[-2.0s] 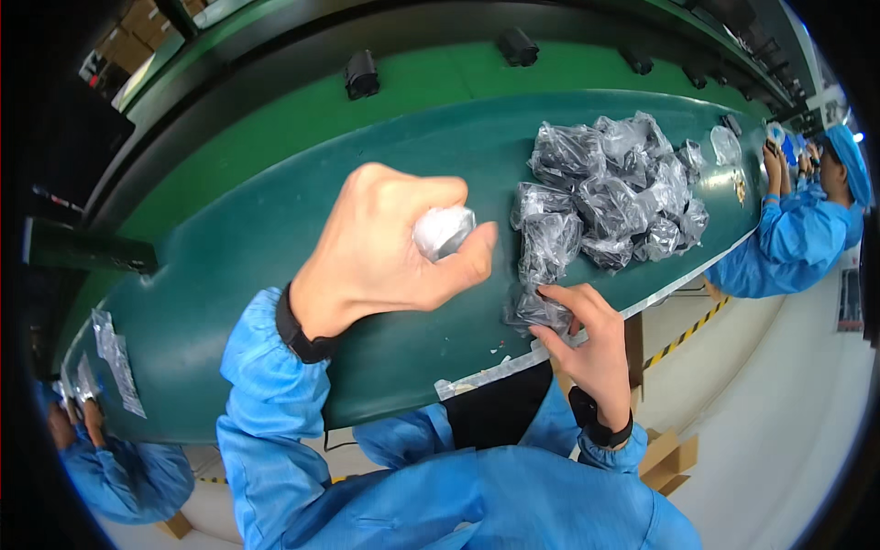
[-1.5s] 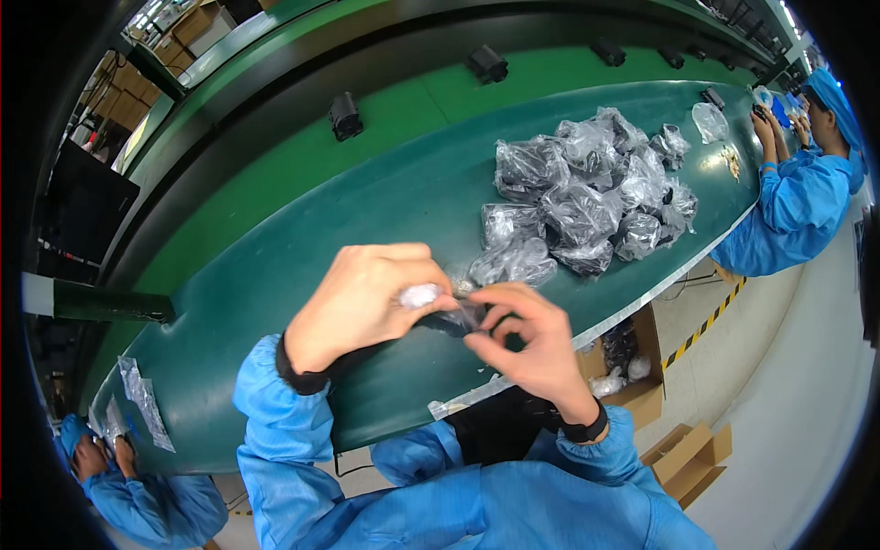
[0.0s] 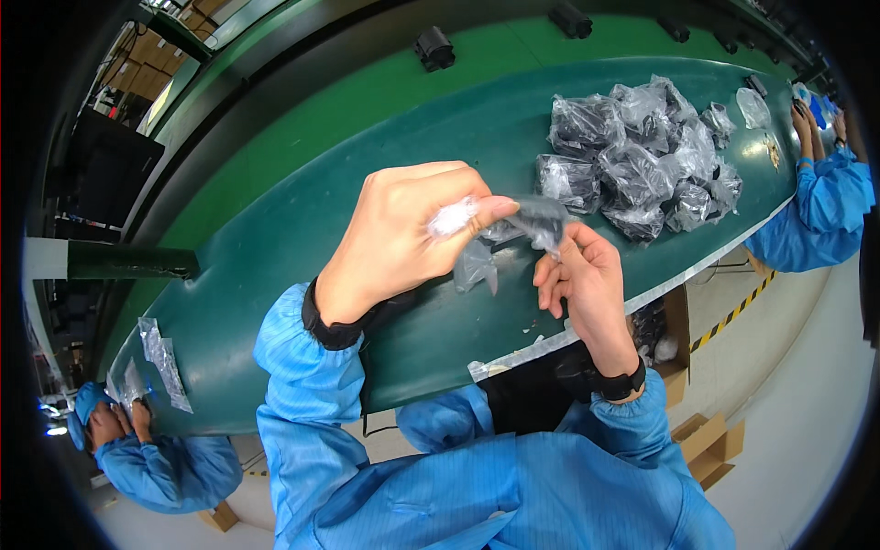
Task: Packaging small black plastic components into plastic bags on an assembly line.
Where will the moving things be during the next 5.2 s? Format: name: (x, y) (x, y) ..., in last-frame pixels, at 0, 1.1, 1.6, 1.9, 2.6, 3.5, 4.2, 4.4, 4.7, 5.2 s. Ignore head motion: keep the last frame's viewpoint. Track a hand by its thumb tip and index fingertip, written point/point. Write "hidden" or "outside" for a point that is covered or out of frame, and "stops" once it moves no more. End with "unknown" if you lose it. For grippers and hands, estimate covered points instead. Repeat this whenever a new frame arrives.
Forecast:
bunch of clear plastic bags: (461, 234) (436, 226) (500, 249) (516, 252) (441, 191) (372, 164) (337, 161) (340, 167) (381, 159) (245, 152)
black plastic component: (538, 223) (477, 215) stops
black plastic component: (567, 183) (589, 216) (561, 222) (544, 274) (527, 271) stops
black plastic component: (634, 176) (634, 176) (634, 176) (634, 176) (551, 150) (554, 221) stops
black plastic component: (584, 125) (584, 125) (584, 125) (584, 125) hidden (581, 122) (446, 103) (442, 128) (442, 128) (516, 152)
left hand: (505, 210)/(481, 205) (424, 180)/(433, 148) (539, 243)/(536, 222) (539, 237)/(542, 228) (409, 151)/(391, 165) (362, 120)/(371, 125) (349, 122)/(326, 133) (360, 133)/(343, 87) (411, 142)/(399, 70) (243, 131)/(250, 106)
right hand: (559, 229)/(543, 241) (623, 213)/(615, 207) (606, 220)/(599, 214) (663, 170)/(671, 162) (558, 100)/(571, 133) (584, 113)/(593, 88) (493, 72)/(501, 76) (474, 45)/(485, 50) (374, 42)/(374, 63) (523, 166)/(497, 142)

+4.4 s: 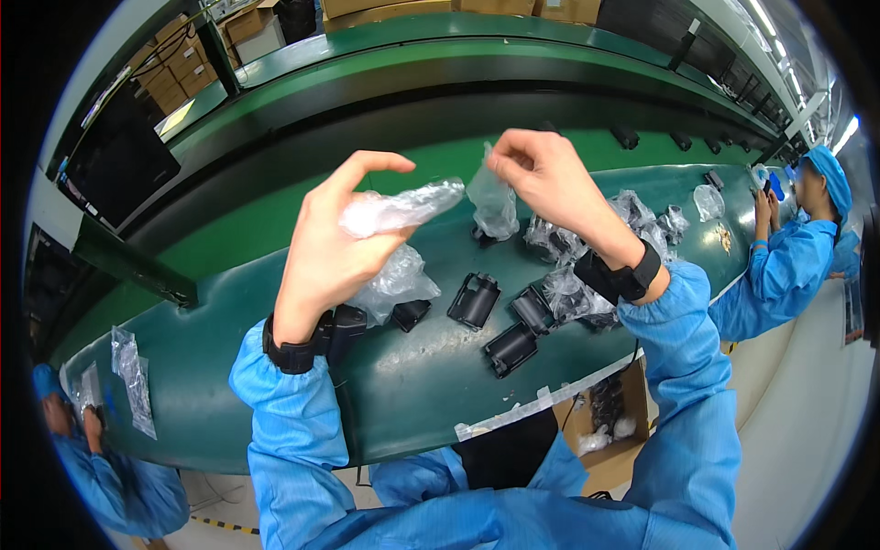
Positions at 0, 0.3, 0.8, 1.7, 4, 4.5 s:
bunch of clear plastic bags: (388, 245) (427, 247) (312, 209) (304, 239) hidden (330, 283)
black plastic component: (485, 234) (485, 234) (507, 252) (634, 133) (581, 156) (581, 156)
left hand: (409, 222)/(403, 181) (444, 236)/(446, 179) (318, 192)/(324, 171) (300, 200)/(293, 191) unknown
right hand: (495, 164)/(500, 167) (450, 161)/(439, 173) (512, 263)/(493, 241) (647, 148)/(646, 118) (575, 464)/(578, 465) (597, 449)/(592, 452)

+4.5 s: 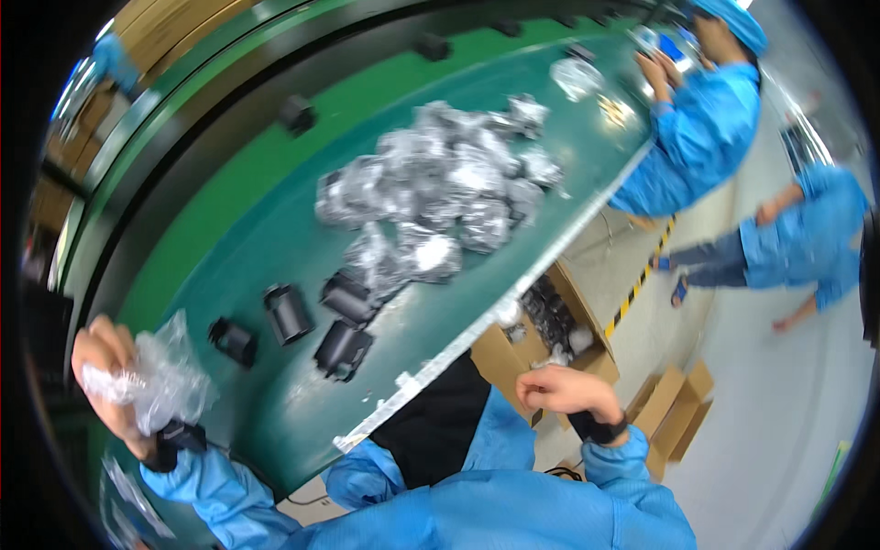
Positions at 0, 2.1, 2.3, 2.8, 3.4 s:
bunch of clear plastic bags: (154, 379) hidden (219, 354) (293, 360) (200, 385)
right hand: (529, 398)/(526, 401) (215, 291)/(196, 242) (191, 402)/(166, 357) (292, 307)/(261, 314) (215, 392)/(178, 320)

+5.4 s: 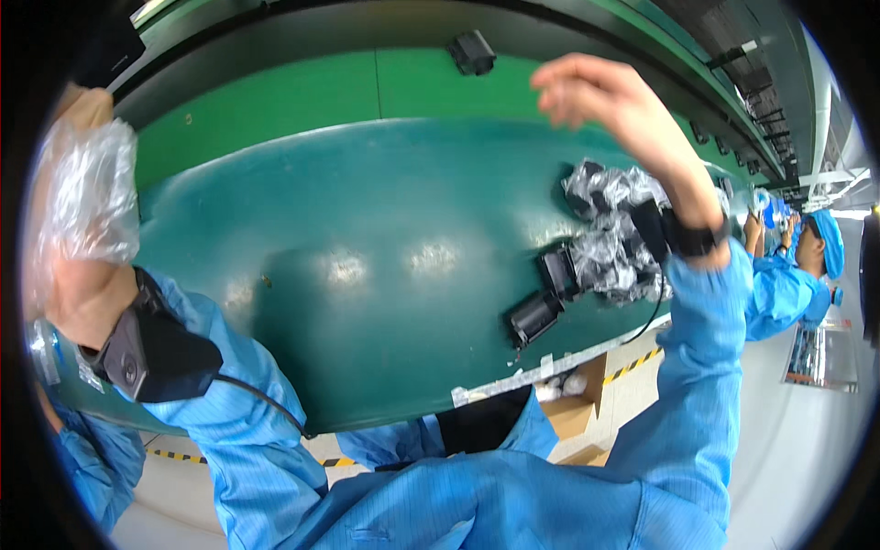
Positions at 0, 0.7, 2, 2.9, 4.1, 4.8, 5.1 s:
bunch of clear plastic bags: (89, 199) (180, 143) (113, 176) (58, 267) (571, 257) (592, 285) (532, 277)
black plastic component: (532, 318) (545, 277) (651, 104) stops
black plastic component: (560, 272) hidden (557, 275) (287, 86) (498, 80) stops
black plastic component: hidden hidden hidden hidden (611, 275) (612, 298) (539, 290)
right hand: (562, 97)/(539, 90) (575, 299)/(570, 292) (585, 304)/(581, 280) (303, 68)/(324, 75) (608, 315)/(621, 297) (637, 317)/(628, 294) (557, 323)/(567, 309)

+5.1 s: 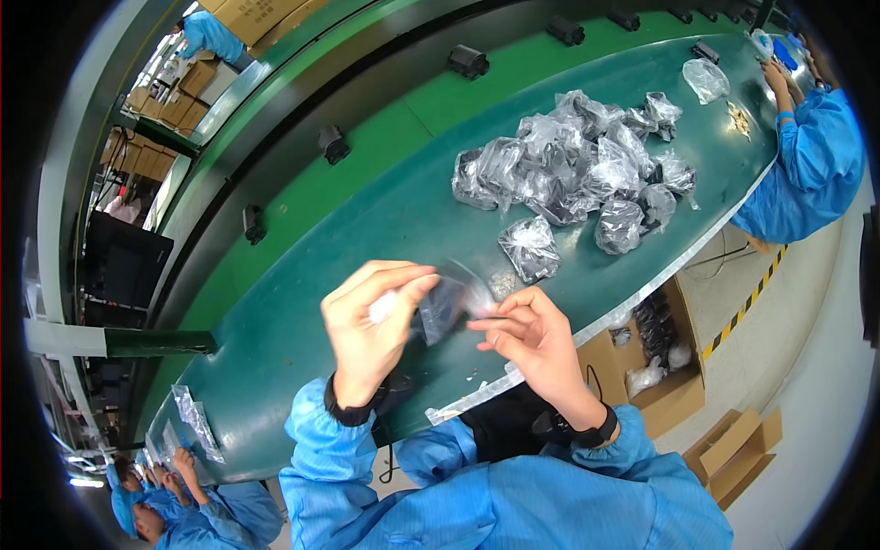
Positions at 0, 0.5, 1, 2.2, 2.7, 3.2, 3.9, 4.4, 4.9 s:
bunch of clear plastic bags: (385, 307) (341, 314) (382, 315) (363, 258) (340, 283) (300, 332) (297, 322) (337, 342) (342, 352)
black plastic component: (447, 305) (386, 274) (435, 302) (396, 210) (400, 239) stops
black plastic component: (529, 249) (528, 222) (525, 261) (428, 289) (485, 284) stops
black plastic component: (474, 179) (474, 179) (474, 179) (481, 174) (465, 188) (341, 303) (342, 308) (337, 318) (333, 327)
black plastic component: (503, 168) (503, 168) (503, 168) (503, 168) (503, 168) (503, 168) (501, 211) (417, 319) (396, 316)
left hand: (428, 278)/(426, 269) (371, 287)/(352, 287) (393, 273)/(371, 274) (330, 197)/(330, 201) (326, 227)/(315, 219) (312, 282)/(307, 281) (287, 273)/(277, 268) (384, 302)/(378, 296) (355, 307)/(341, 307)
right hand: (499, 326)/(505, 308) (532, 274)/(538, 251) (548, 263)/(533, 261) (478, 199)/(488, 192) (497, 153)/(486, 155) (418, 229)/(410, 231) (513, 193)/(490, 189) (417, 267)/(404, 265) (434, 329)/(435, 279)

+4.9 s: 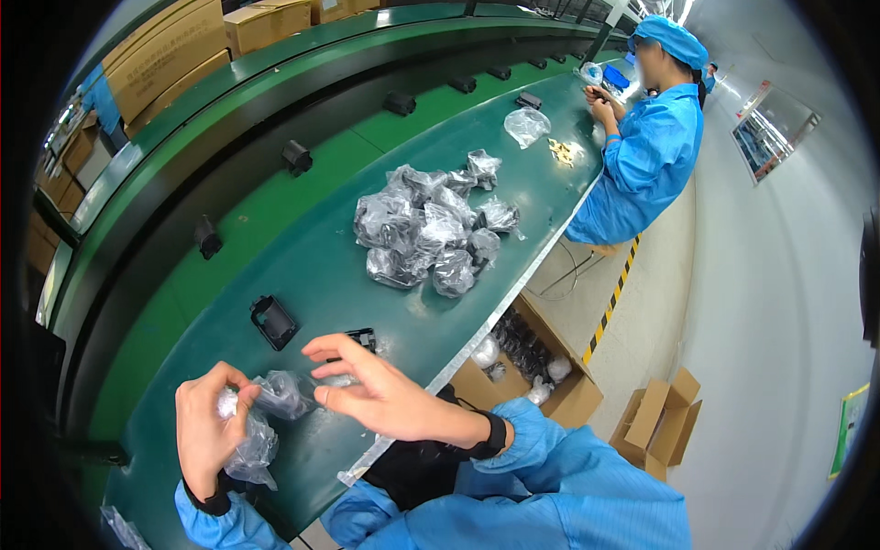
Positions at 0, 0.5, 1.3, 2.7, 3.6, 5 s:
bunch of clear plastic bags: (247, 433) (190, 392) (203, 453) (159, 411) (148, 533) hidden
black plastic component: (274, 322) (274, 322) (274, 322) (274, 322) hidden (126, 324)
black plastic component: (285, 395) (291, 436) stops
black plastic component: (454, 272) (461, 280) (515, 233) (366, 275) (182, 278) (195, 246)
left hand: (248, 390)/(236, 391) (177, 377)/(148, 380) (176, 431)/(162, 415) (115, 358)/(114, 387) unknown
right hand: (321, 393)/(310, 352) (454, 288)/(456, 272) (529, 259)/(523, 234) (391, 294)/(381, 290) (169, 268)/(173, 263) (145, 328)/(133, 331)

